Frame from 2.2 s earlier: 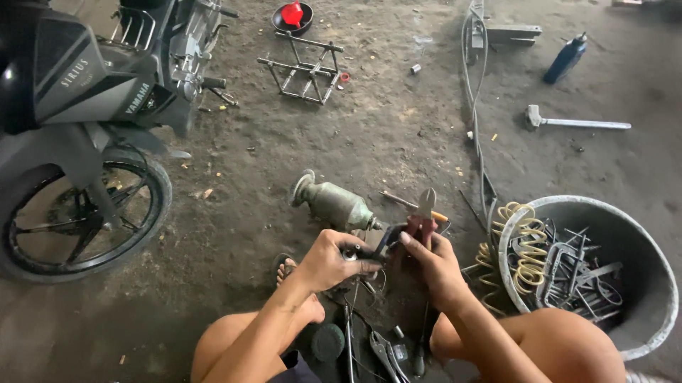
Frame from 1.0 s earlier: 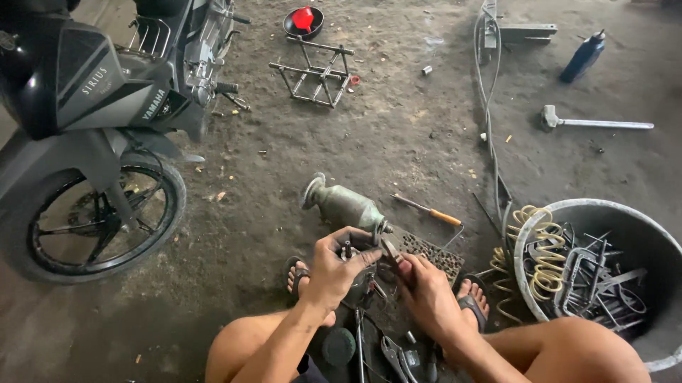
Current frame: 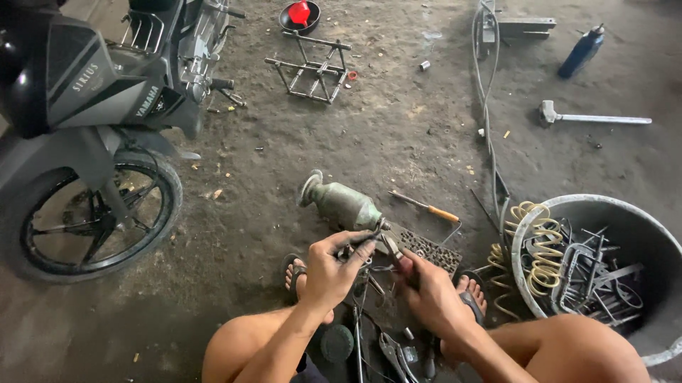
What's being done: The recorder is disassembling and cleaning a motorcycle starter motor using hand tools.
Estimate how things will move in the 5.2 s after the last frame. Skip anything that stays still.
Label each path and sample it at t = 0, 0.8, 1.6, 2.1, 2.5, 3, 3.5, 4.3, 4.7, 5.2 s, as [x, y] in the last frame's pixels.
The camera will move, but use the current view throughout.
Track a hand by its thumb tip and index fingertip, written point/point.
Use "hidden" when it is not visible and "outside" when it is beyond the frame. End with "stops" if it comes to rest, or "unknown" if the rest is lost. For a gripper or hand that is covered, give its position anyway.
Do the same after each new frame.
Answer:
red-handled cutting pliers: [396, 255] [404, 260] [407, 268] [404, 263] [404, 277] [403, 274] [409, 259] [402, 256] [406, 259] [411, 249]
starter motor with black cable: [357, 271] [362, 279] [363, 308] [368, 291] [366, 290] [371, 286] [373, 306] [378, 280] [383, 280] [377, 305]
left hand: [371, 248]/[370, 235] [381, 268]/[384, 252] [383, 285]/[392, 279] [389, 278]/[392, 270] [386, 281]/[386, 279] [386, 274]/[387, 271] [391, 274]/[402, 269] [400, 270]/[391, 265] [401, 272]/[392, 268] [392, 257]/[396, 261]
right hand: [400, 282]/[404, 262] [410, 261]/[411, 239] [409, 268]/[410, 235] [410, 268]/[409, 257] [400, 297]/[407, 297] [396, 292]/[399, 292] [411, 260]/[410, 237] [406, 265]/[407, 254] [410, 266]/[409, 253] [422, 257]/[421, 244]

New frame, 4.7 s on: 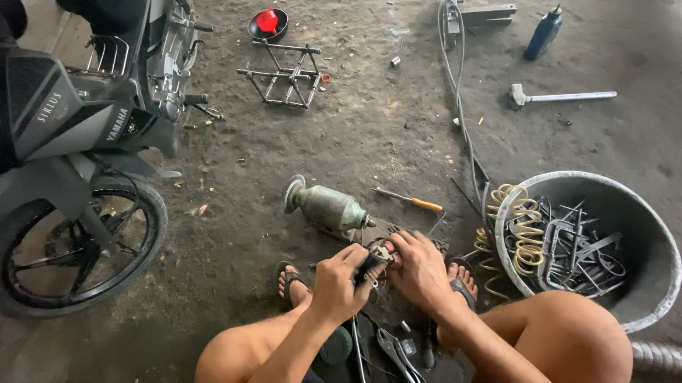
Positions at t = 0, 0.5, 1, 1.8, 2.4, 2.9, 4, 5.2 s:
red-handled cutting pliers: [388, 253] [393, 243] [392, 244] [394, 251] [391, 258] [412, 235] [420, 234] [413, 234]
starter motor with black cable: [363, 277] [361, 302] [360, 299] [371, 268] [371, 270] stops
left hand: [380, 267]/[372, 264] [372, 254]/[376, 257] [368, 248]/[376, 254] [398, 251]/[377, 264] [387, 257]/[377, 267] [385, 265]/[374, 276] [373, 256]/[371, 271] [379, 261]/[381, 263]
right hand: [393, 260]/[390, 247] [405, 250]/[403, 237] [403, 251]/[398, 236] [391, 266]/[386, 251] [387, 268]/[384, 262] [394, 240]/[400, 249] [395, 243]/[392, 237] [391, 246]/[392, 243]

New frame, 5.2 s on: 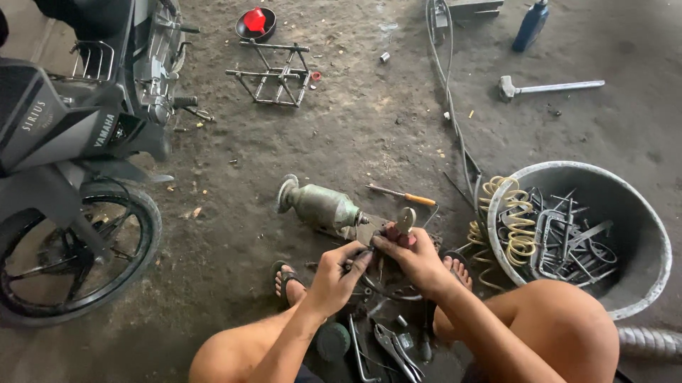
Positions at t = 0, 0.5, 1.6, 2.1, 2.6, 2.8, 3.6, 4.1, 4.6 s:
red-handled cutting pliers: [403, 231] [405, 235] [373, 280] [398, 246] [392, 253] [392, 255] [396, 258] [401, 245] [401, 246]
starter motor with black cable: [359, 273] [356, 268] [355, 295] [351, 283] [352, 295] [351, 297] [352, 296] [356, 284] [357, 282]
left hand: [368, 259]/[371, 261] [362, 260]/[358, 253] [364, 258]/[365, 260] [358, 258]/[363, 250] [365, 259]/[370, 262] [357, 255]/[366, 258] [351, 258]/[357, 261] [367, 263]/[367, 253] [370, 263]/[365, 253]
right hand: [381, 244]/[382, 240] [382, 248]/[386, 237] [377, 265]/[373, 246] [382, 254]/[377, 233] [377, 268]/[374, 253] [375, 264]/[372, 254] [369, 262]/[369, 251] [379, 254]/[380, 246] [378, 254]/[379, 249]

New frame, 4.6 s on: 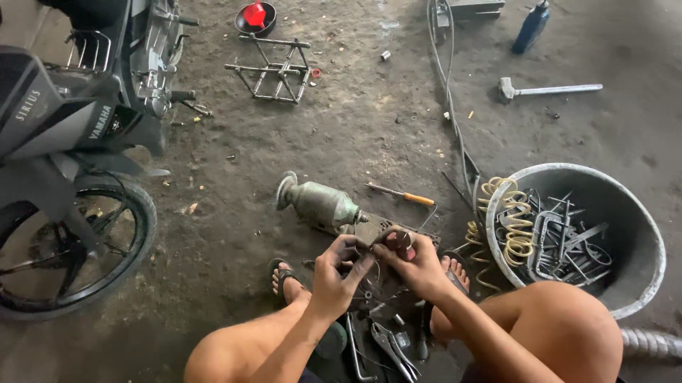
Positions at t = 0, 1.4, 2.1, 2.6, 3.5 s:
red-handled cutting pliers: [403, 245] [382, 250] [382, 254] [382, 255] [382, 263]
starter motor with black cable: [358, 280] [357, 283] [359, 285] [355, 291] [355, 320]
left hand: [371, 261]/[367, 251] [369, 266]/[370, 259] [373, 269]/[376, 264] [372, 268]/[376, 268] [372, 268]/[379, 269]
right hand: [379, 252]/[380, 247] [384, 261]/[379, 226] [382, 245]/[380, 225] [383, 244]/[382, 229] [377, 246]/[374, 228]

